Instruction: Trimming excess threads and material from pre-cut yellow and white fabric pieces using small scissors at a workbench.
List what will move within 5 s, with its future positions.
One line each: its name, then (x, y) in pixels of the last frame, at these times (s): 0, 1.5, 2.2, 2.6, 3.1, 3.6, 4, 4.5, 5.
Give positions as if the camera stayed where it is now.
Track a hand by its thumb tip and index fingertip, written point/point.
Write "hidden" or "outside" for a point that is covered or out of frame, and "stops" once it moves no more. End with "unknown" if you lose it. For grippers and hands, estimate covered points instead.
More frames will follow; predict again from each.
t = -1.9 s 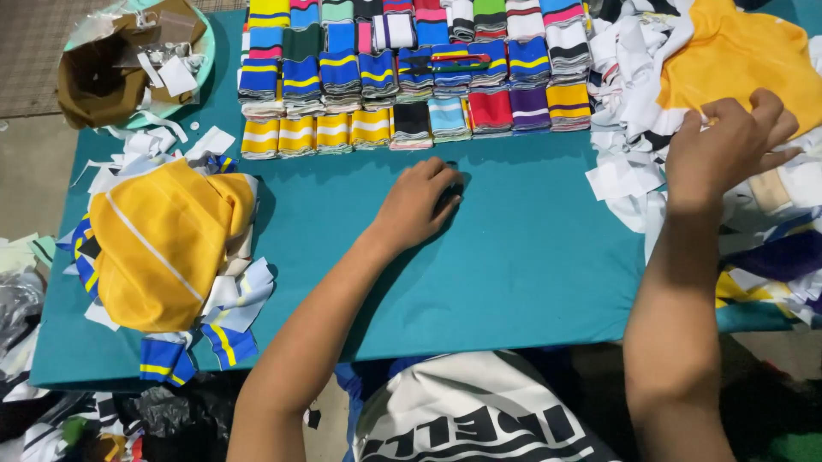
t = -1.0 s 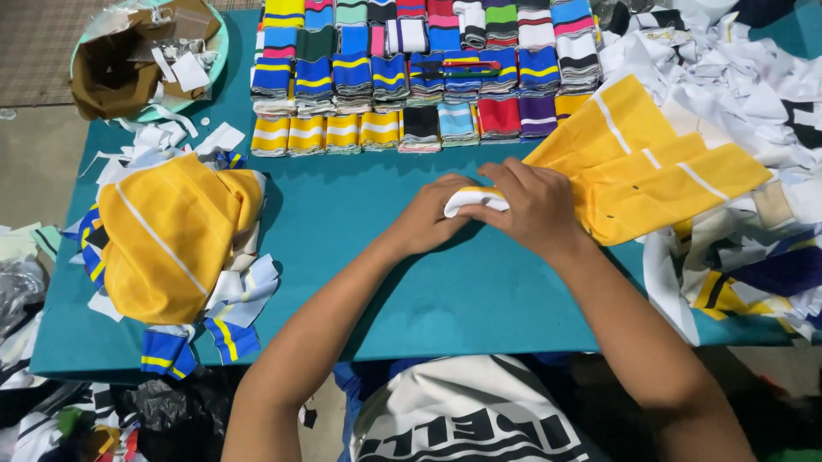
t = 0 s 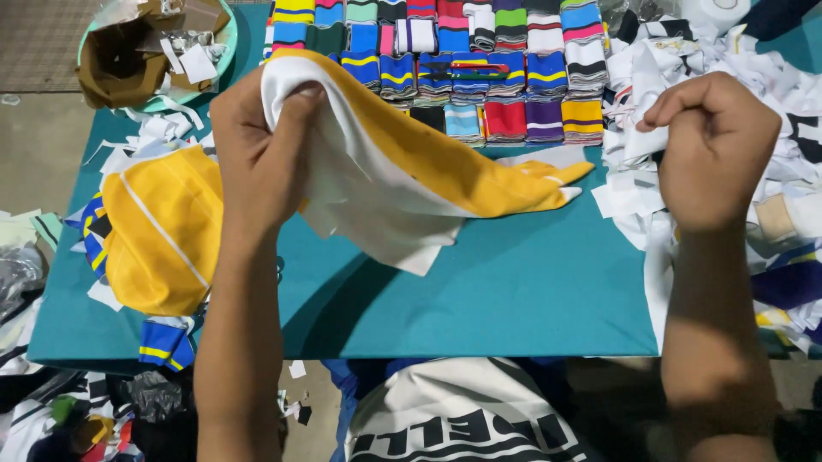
yellow fabric piece with white edges: (405, 173) (578, 158) (508, 238) (493, 240) (501, 239) (506, 210) (504, 198) (503, 206) (496, 198)
left hand: (307, 88)/(323, 104) (432, 263)/(430, 257) (373, 200)/(351, 189) (361, 306)/(345, 316) (422, 333)/(415, 328) (410, 282)/(373, 275) (379, 262)/(360, 257) (391, 258)/(365, 268) (410, 194)/(400, 150)
right hand: (690, 125)/(658, 120) (730, 77)/(727, 70) (620, 161)/(655, 122) (614, 228)/(643, 229) (632, 232)/(651, 235) (603, 273)/(630, 228) (661, 198)/(656, 160) (563, 225)/(560, 220) (555, 153)/(554, 142)

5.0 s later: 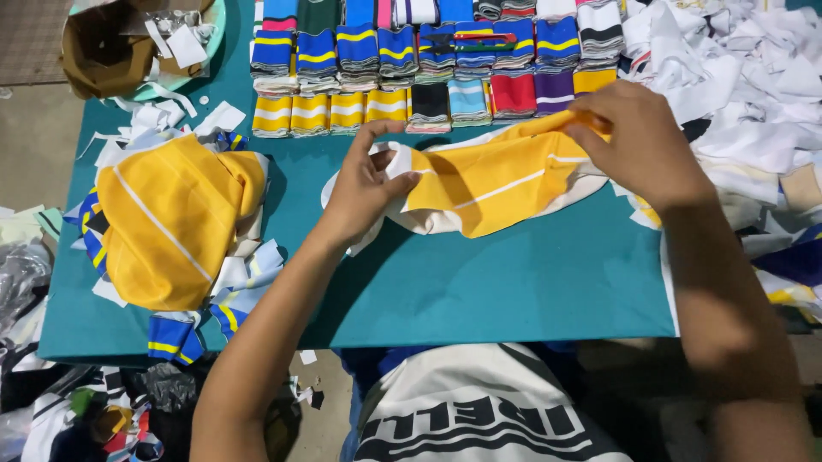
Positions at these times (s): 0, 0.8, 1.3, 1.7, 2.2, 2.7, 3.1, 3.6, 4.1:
yellow fabric piece with white edges: (507, 177) (519, 176) (519, 170) (513, 160) (511, 168) (530, 150) (541, 147) (538, 145) (537, 139)
red and green thread snips: (474, 42) (474, 42) (550, 102) (565, 133) (542, 132) (509, 167) (519, 156) (515, 161) (512, 161)
left hand: (416, 175)/(405, 129) (444, 166)/(456, 142) (465, 190)/(475, 145) (431, 133)/(446, 107) (461, 155)/(460, 92) (467, 173)/(456, 111) (463, 165)/(472, 125) (476, 172)/(486, 137) (433, 143)/(437, 112)
right hand: (571, 126)/(569, 115) (488, 66)/(483, 31) (556, 137)/(557, 127) (566, 164)/(571, 156) (526, 143)/(527, 170) (488, 183)/(490, 183) (499, 163)/(494, 168) (497, 159)/(495, 175) (506, 174)/(513, 146)

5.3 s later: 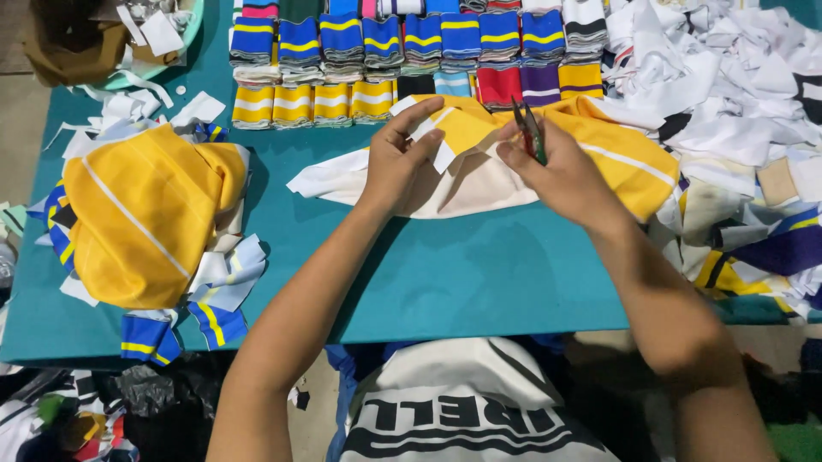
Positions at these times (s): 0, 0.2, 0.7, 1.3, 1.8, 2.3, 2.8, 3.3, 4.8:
red and green thread snips: (530, 132) (487, 155) (474, 165) (480, 162) (480, 164) (480, 165) (481, 164) (484, 166) (488, 172)
left hand: (447, 132)/(443, 93) (448, 143)/(433, 91) (459, 149)/(437, 88) (471, 163)/(448, 89) (471, 165)/(452, 92) (472, 163)/(452, 92) (470, 164)/(453, 91) (474, 172)/(454, 92) (479, 173)/(461, 98)
right hand: (501, 148)/(504, 133) (502, 148)/(498, 192) (491, 165)/(468, 185) (490, 164)/(484, 189) (488, 163)/(484, 191) (489, 164)/(486, 190) (490, 163)/(483, 191) (491, 157)/(481, 188) (489, 161)/(488, 188)

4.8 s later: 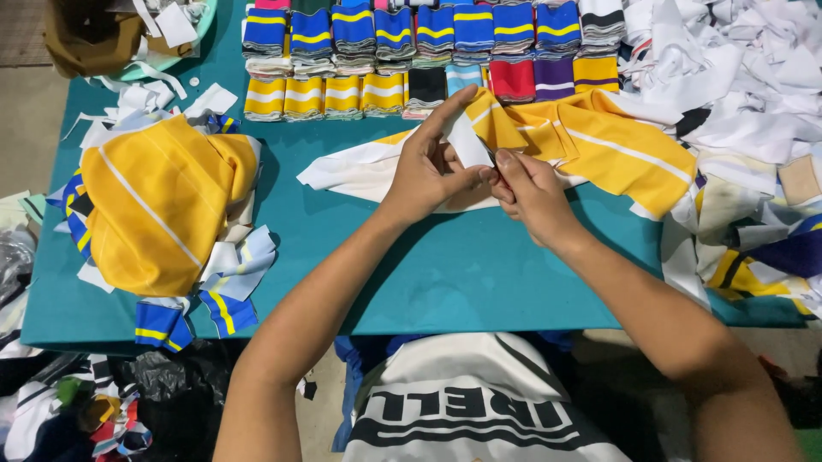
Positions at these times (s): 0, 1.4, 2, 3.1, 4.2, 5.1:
red and green thread snips: (497, 167) (501, 174) (502, 175) (504, 176) (534, 141) (535, 135)
left hand: (488, 167)/(471, 91) (497, 179)/(481, 97) (498, 176)/(480, 96) (504, 185)/(485, 96) (469, 140)/(473, 94) (483, 158)/(481, 106)
right hand: (498, 155)/(497, 183) (500, 153)/(505, 183) (500, 154)/(504, 183) (501, 153)/(507, 181) (507, 142)/(523, 127) (531, 140)/(522, 141)

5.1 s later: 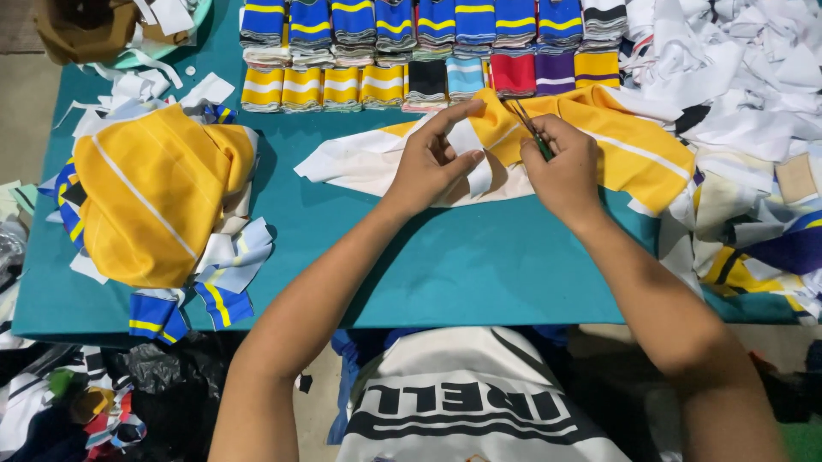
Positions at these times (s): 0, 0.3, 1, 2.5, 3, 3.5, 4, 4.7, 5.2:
red and green thread snips: (534, 132) (522, 134) (541, 136) (496, 161) (499, 163) (499, 164) (500, 162) stops
left hand: (482, 155)/(481, 101) (486, 155)/(489, 115) (487, 161)/(483, 103) (495, 169)/(471, 86) (495, 168)/(472, 84) (493, 165)/(471, 86) (499, 172)/(478, 88) (499, 174)/(477, 88) (501, 183)/(486, 95)
right hand: (530, 137)/(521, 137) (525, 142)/(517, 148) (524, 136)/(522, 118) (503, 155)/(505, 182) (507, 153)/(510, 182) stops

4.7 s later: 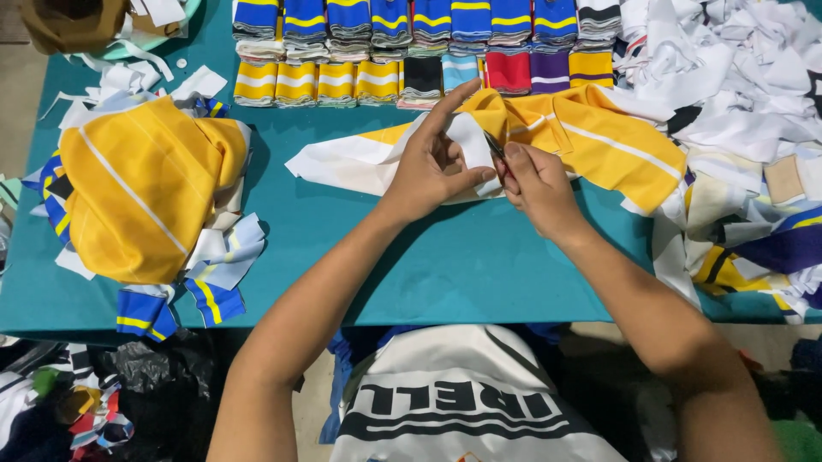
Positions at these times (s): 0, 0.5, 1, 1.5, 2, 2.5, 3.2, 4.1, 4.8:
yellow fabric piece with white edges: (514, 131) (516, 131) (516, 132) (509, 134) (513, 139) (513, 158) (510, 163) (534, 137) (530, 133)
red and green thread snips: (497, 150) (499, 155) (498, 150) (543, 136) (578, 124) (556, 163) (537, 145) (505, 143) (505, 144)
left hand: (496, 171)/(475, 85) (498, 180)/(485, 92) (497, 182)/(487, 94) (494, 171)/(468, 78) (441, 110)/(457, 78) (436, 148)/(448, 125) (447, 142)/(463, 117) (459, 138)/(462, 102) (474, 157)/(475, 115)
right hand: (508, 147)/(508, 179) (507, 147)/(511, 177) (506, 144)/(503, 176) (512, 145)/(524, 127) (557, 133)/(558, 116) (552, 170)/(550, 159) (524, 165)/(536, 136) (472, 152)/(490, 129) (494, 141)/(488, 143)

